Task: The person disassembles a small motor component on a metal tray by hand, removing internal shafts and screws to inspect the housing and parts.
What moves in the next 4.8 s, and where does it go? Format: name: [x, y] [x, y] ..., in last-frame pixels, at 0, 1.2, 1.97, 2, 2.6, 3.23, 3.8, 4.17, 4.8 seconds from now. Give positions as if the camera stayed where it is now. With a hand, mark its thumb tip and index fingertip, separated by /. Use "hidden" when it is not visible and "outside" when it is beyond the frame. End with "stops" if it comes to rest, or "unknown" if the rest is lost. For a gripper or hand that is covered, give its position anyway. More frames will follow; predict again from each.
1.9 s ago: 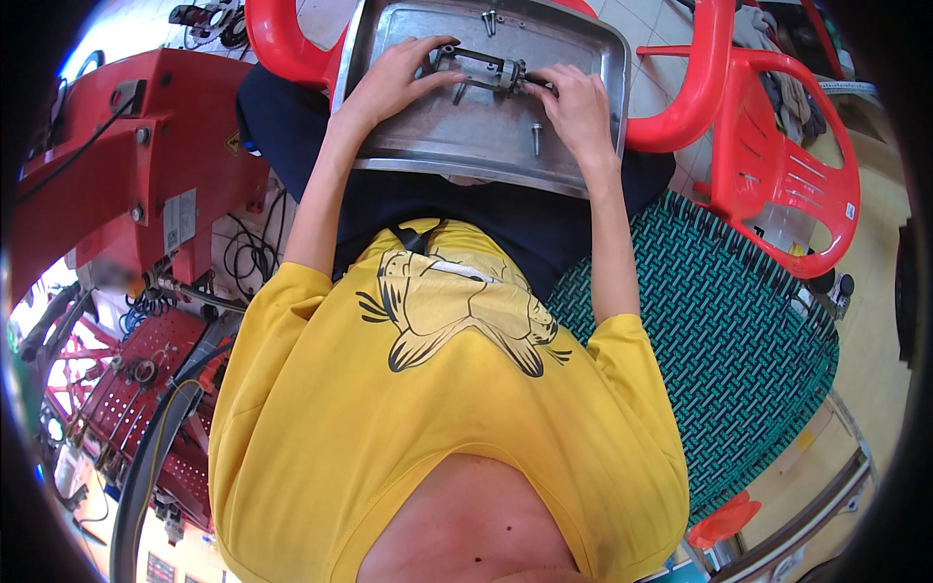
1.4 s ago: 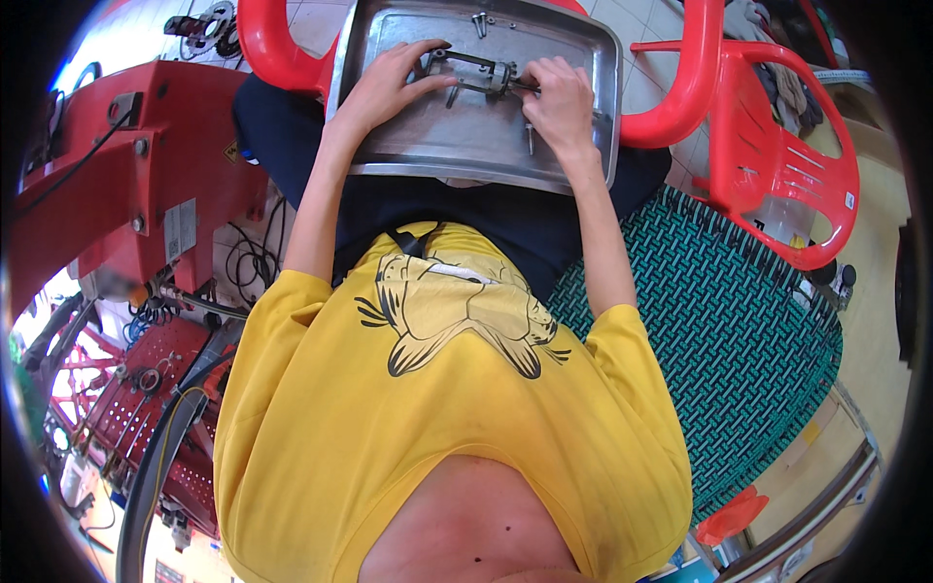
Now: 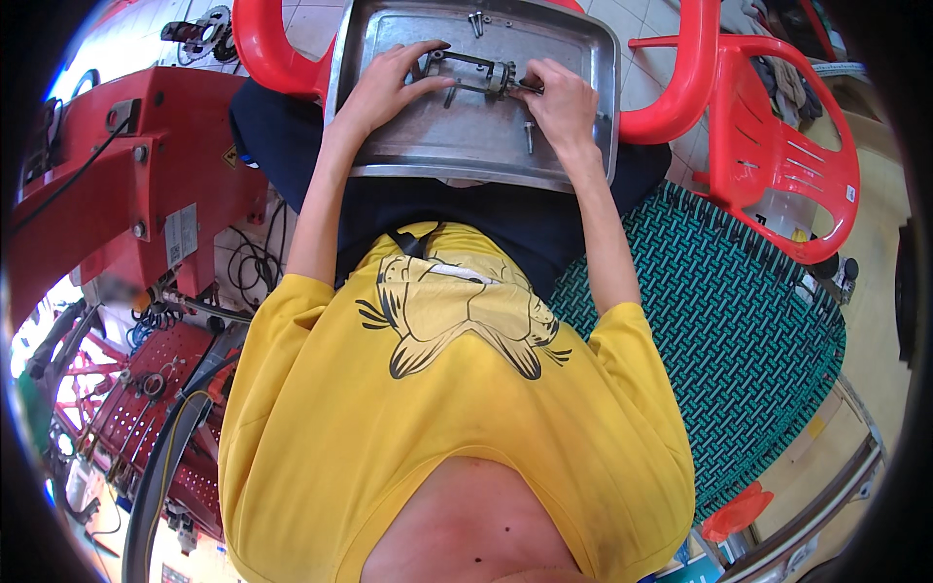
left hand: [446, 83]/[439, 42] [444, 83]/[438, 46] [435, 68]/[433, 43] stops

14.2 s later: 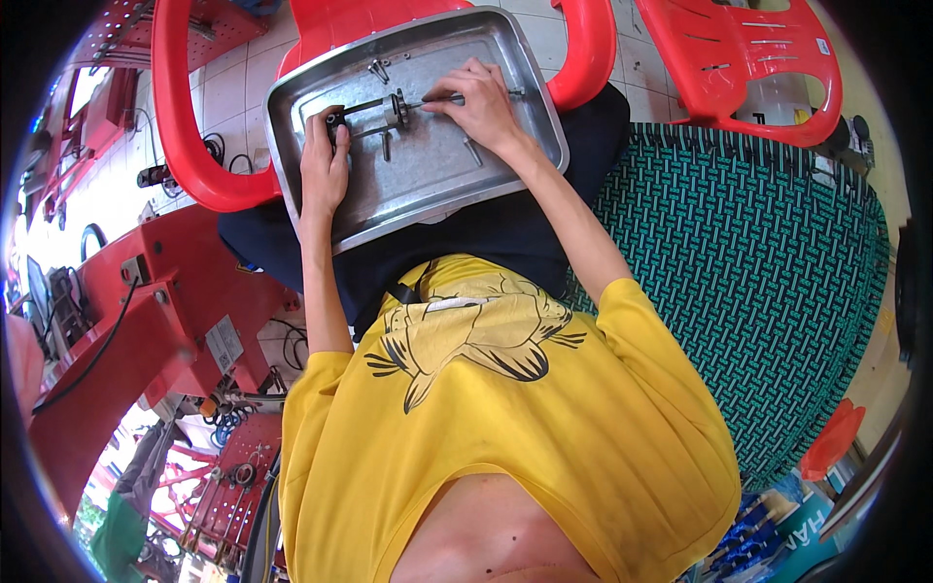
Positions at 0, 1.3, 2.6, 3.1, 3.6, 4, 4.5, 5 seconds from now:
right hand: [427, 110]/[432, 99] [426, 103]/[432, 95] [427, 105]/[438, 94] [429, 109]/[433, 85] [431, 104]/[436, 93] [428, 109]/[432, 94] [428, 106]/[435, 95] [432, 94]/[442, 80]

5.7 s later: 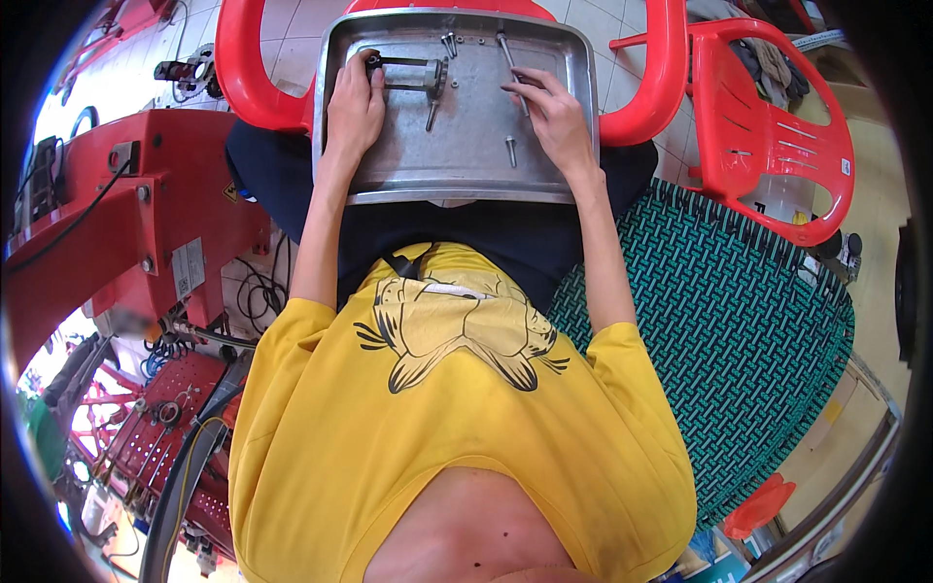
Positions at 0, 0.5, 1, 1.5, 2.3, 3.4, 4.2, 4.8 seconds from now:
dark metal motor housing with toothed end: [408, 73] [414, 75] [422, 74] [421, 76] [419, 74] [420, 83] stops
short steel bolt: [512, 152] [512, 152] [512, 152] [511, 145] [511, 151] [523, 132] [519, 129] [508, 127]
left hand: [378, 70]/[371, 53] [395, 72]/[376, 60] [424, 93]/[384, 60] [426, 90]/[374, 54] [425, 91]/[375, 55] [417, 105]/[386, 62] [421, 104]/[400, 70] [421, 105]/[400, 71]
right hand: [522, 98]/[510, 85] [524, 114]/[519, 101] [508, 133]/[519, 125] [502, 143]/[515, 132] [506, 138]/[518, 131] [517, 127]/[529, 125] [514, 132]/[524, 124] [511, 137]/[517, 127]

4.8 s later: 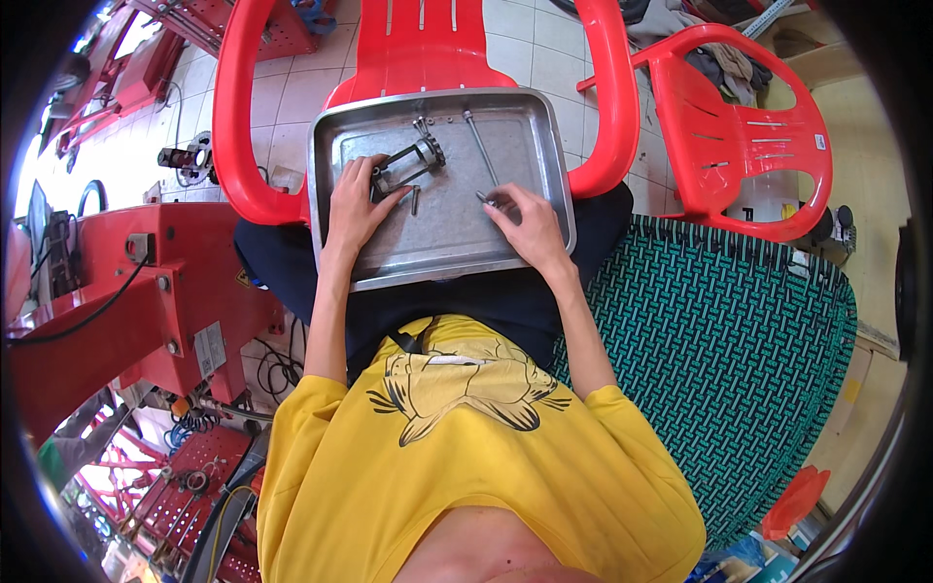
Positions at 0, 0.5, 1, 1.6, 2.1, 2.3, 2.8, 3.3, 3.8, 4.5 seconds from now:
dark metal motor housing with toothed end: [407, 166] [408, 167] [412, 167] [413, 169] [413, 170] [412, 169] [411, 171] [412, 189] [449, 211] [462, 211]
short steel bolt: [485, 200] [487, 206] [494, 191] [496, 188] [502, 183] [502, 182] [507, 189] [515, 194] [492, 201] [500, 201]
left hand: [405, 189]/[381, 158] [407, 189]/[383, 158] [412, 191]/[391, 159] [415, 198]/[393, 160] [408, 189]/[394, 158] [407, 190]/[393, 159] [412, 189]/[393, 159] [422, 200]/[414, 158] [451, 224]/[448, 184] [452, 219]/[455, 175]
right hand: [490, 208]/[495, 197] [493, 205]/[498, 197] [505, 192]/[508, 181] [505, 191]/[509, 181] [511, 185]/[517, 178] [512, 186]/[518, 177] [518, 189]/[522, 182] [522, 200]/[528, 191] [499, 201]/[498, 199] [488, 209]/[492, 198]

